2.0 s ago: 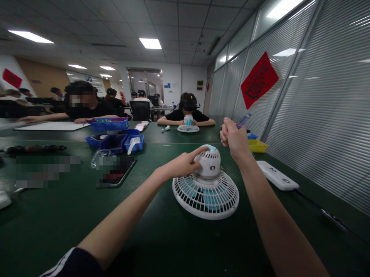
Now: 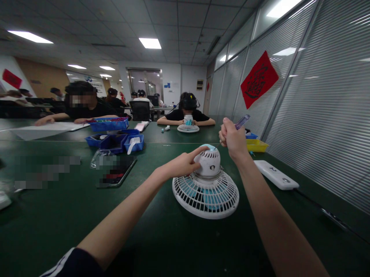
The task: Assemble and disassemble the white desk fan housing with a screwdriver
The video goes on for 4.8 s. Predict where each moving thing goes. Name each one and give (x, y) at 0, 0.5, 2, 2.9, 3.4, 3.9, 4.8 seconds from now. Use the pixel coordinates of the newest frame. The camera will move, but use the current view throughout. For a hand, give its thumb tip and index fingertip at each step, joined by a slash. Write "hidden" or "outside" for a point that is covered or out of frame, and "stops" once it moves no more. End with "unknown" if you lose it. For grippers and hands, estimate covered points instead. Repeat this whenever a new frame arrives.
white desk fan with teal blades: (206, 185) (206, 185) (206, 184) (206, 184) (206, 185) (206, 185) (211, 130)
purple-handled screwdriver: (239, 124) (239, 124) (238, 125) (233, 126) (233, 130) (224, 183) (202, 164)
left hand: (199, 165)/(207, 149) (199, 166)/(207, 149) (198, 163)/(203, 147) (199, 160)/(198, 146) (202, 155)/(201, 143) (184, 137)/(187, 145) (171, 148)/(174, 151)
right hand: (221, 115)/(228, 135) (221, 115)/(227, 134) (222, 117)/(227, 134) (220, 121)/(224, 139) (221, 117)/(220, 134) (218, 171)/(215, 173) (207, 162)/(204, 162)

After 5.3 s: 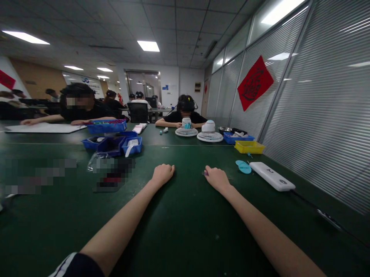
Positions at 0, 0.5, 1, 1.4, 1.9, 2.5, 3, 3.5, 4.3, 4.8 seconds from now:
white desk fan with teal blades: (186, 129) (186, 129) (186, 129) (186, 129) (186, 129) (186, 129) (186, 129) (186, 129) (186, 129) (184, 154)
left hand: (174, 166)/(171, 174) (174, 166)/(170, 174) (173, 166)/(170, 173) (174, 166)/(170, 173) (174, 166)/(170, 174) (174, 166)/(170, 174) (174, 166)/(170, 173) (174, 167)/(171, 175) (165, 156)/(166, 160) (163, 156)/(167, 158)

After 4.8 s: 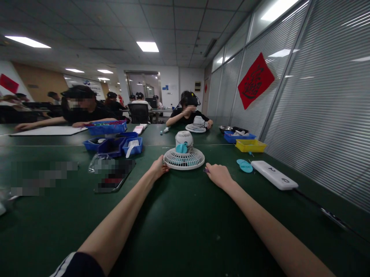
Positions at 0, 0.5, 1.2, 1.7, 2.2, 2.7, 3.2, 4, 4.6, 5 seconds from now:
white desk fan with teal blades: (184, 154) (193, 178) (196, 188) (200, 201) (200, 201) (199, 202) (200, 201) (200, 200) (200, 201) (200, 196)
purple-handled screwdriver: (207, 171) (222, 158) (213, 160) hidden hidden hidden hidden hidden hidden hidden
small white plastic fan part: hidden hidden hidden hidden hidden (195, 151) (191, 152) (189, 138) stops
left hand: (163, 156)/(167, 158) (165, 160)/(169, 171) (177, 164)/(176, 169) (189, 161)/(186, 168) unknown
right hand: (206, 170)/(206, 171) (217, 157)/(216, 162) (209, 160)/(208, 165) (204, 161)/(206, 168) (201, 159)/(198, 160) (200, 162)/(199, 161) (212, 161)/(217, 166) (210, 162)/(209, 161) (208, 169)/(210, 174) (211, 166)/(212, 171)

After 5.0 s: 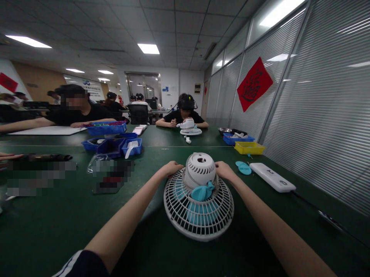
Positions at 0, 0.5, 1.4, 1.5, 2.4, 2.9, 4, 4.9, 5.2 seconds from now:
white desk fan with teal blades: (199, 198) (203, 192) (207, 192) stops
purple-handled screwdriver: hidden hidden (230, 120) (234, 119) (217, 129) (216, 129) (210, 128) stops
left hand: (183, 166)/(181, 169) (185, 166)/(187, 169) (190, 151)/(196, 150) (194, 154)/(198, 151) (210, 171)/(195, 154) stops
right hand: (210, 167)/(211, 172) (217, 167)/(218, 171) (220, 116)/(216, 134) (220, 116)/(214, 136) (207, 137)/(209, 141) (207, 138)/(208, 143) (205, 139)/(206, 143) (208, 135)/(207, 139) (207, 135)/(209, 141)

